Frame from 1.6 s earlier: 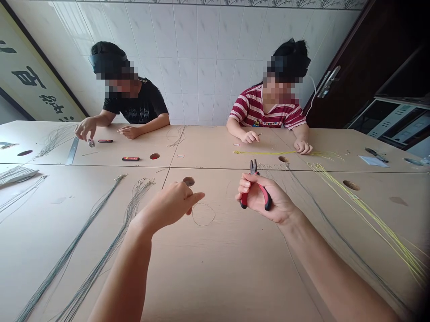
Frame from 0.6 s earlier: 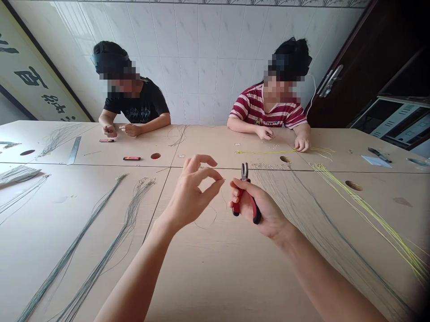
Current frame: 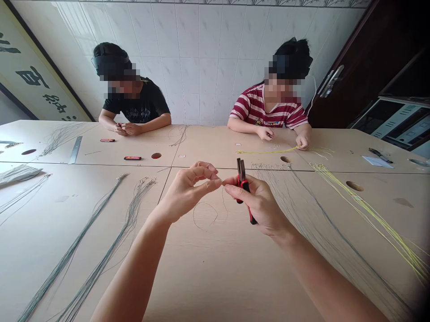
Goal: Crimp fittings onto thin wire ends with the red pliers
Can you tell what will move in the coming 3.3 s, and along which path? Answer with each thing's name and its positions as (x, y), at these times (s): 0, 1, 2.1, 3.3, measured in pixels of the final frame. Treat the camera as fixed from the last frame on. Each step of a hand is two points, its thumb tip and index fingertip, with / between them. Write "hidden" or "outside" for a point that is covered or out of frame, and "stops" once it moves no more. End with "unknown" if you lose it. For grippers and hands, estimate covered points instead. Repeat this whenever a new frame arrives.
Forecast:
left hand: (220, 180)/(216, 187) (222, 183)/(218, 188) (222, 183)/(223, 188) (224, 183)/(225, 188)
right hand: (226, 186)/(224, 190) (224, 185)/(227, 192) (226, 182)/(230, 191) (233, 186)/(236, 193)

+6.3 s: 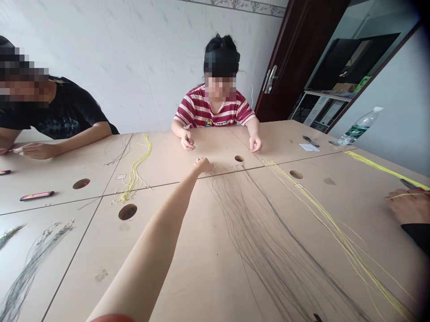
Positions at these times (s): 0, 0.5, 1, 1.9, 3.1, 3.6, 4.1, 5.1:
red and black pliers: hidden hidden outside (124, 308) (131, 305) (110, 273) (88, 242) (99, 241)
thin grey wire: hidden hidden hidden hidden hidden (24, 291) (21, 293) (33, 296)

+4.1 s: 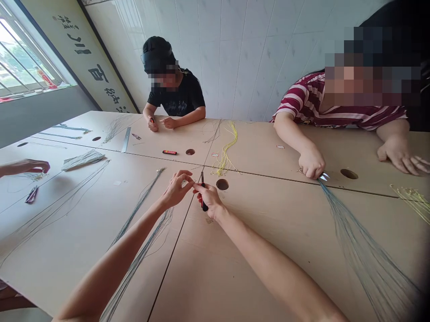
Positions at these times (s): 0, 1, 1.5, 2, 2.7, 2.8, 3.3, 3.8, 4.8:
red and black pliers: (202, 191) (205, 193) (209, 193) (223, 177) (267, 125) (319, 88) (320, 196) (303, 204) (305, 202)
thin grey wire: (176, 202) (178, 207) (182, 196) hidden hidden hidden (258, 232) (278, 237) (279, 232)
left hand: (193, 182)/(191, 186) (193, 184)/(192, 187) (184, 175)/(185, 179) (185, 211)/(172, 199) unknown

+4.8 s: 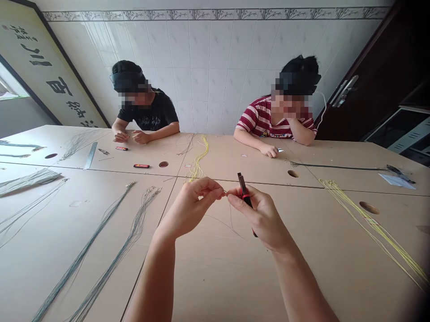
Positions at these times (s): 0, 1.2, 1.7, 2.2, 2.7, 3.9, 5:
red and black pliers: (245, 195) (254, 192) (259, 191) (262, 193) (259, 194) (256, 195) (253, 197)
thin grey wire: (228, 222) (236, 224) (242, 224) (240, 206) (239, 210) stops
left hand: (221, 190)/(224, 198) (231, 187)/(238, 190) (232, 194)/(250, 191) (225, 189)/(234, 176) (238, 189)/(241, 193) (237, 191)/(235, 197) (235, 191)/(232, 199)
right hand: (229, 194)/(227, 201) (237, 190)/(232, 185) (243, 186)/(242, 191) (245, 186)/(245, 198) (242, 189)/(240, 199) (239, 194)/(241, 203) (241, 195)/(249, 205)

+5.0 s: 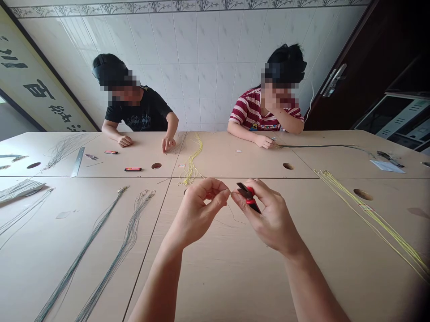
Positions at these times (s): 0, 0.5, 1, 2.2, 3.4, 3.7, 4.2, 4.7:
red and black pliers: (248, 196) (252, 195) (247, 196) (252, 194) (252, 190) (273, 185) (278, 184) (279, 189)
thin grey wire: (232, 213) (231, 212) (232, 214) (230, 210) (231, 209) (245, 201) hidden hidden
left hand: (228, 191)/(226, 200) (225, 188)/(228, 190) (231, 195)/(230, 198) (224, 190)/(230, 186) (230, 190)/(232, 175) (244, 203)/(247, 219) (257, 215)/(264, 232) (264, 247)/(264, 272)
right hand: (235, 195)/(244, 205) (236, 194)/(241, 202) (233, 195)/(241, 204) (235, 195)/(239, 203) (235, 191)/(240, 200) (255, 179)/(258, 190) (262, 176)/(262, 185) (269, 175)/(271, 187)

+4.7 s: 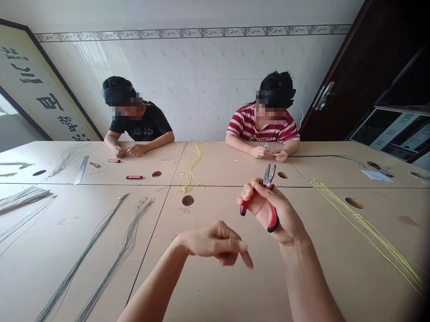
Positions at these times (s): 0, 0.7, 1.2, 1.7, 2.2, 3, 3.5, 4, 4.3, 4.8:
red and black pliers: (264, 195) (247, 204) (265, 197) (262, 195) (254, 196) (244, 204) (249, 200) (247, 198) (247, 198) (241, 197)
thin grey wire: hidden (204, 199) (218, 228) (235, 261) (229, 235) (221, 200) (230, 189) (229, 189) (228, 188) (222, 187)
left hand: (251, 247)/(253, 272) (157, 167)/(169, 165) (235, 198)/(243, 224) (235, 210)/(243, 252) (236, 234)/(231, 292) (208, 173)/(228, 182) (219, 180)/(231, 195) (225, 189)/(226, 198) (226, 187)/(225, 199) (220, 185)/(218, 196)
right hand: (255, 183)/(258, 193) (233, 197)/(234, 207) (253, 190)/(254, 201) (254, 184)/(258, 192) (247, 183)/(249, 189) (227, 200)/(229, 208) (235, 193)/(234, 197) (234, 193)/(235, 197) (234, 193)/(236, 197) (229, 193)/(227, 192)

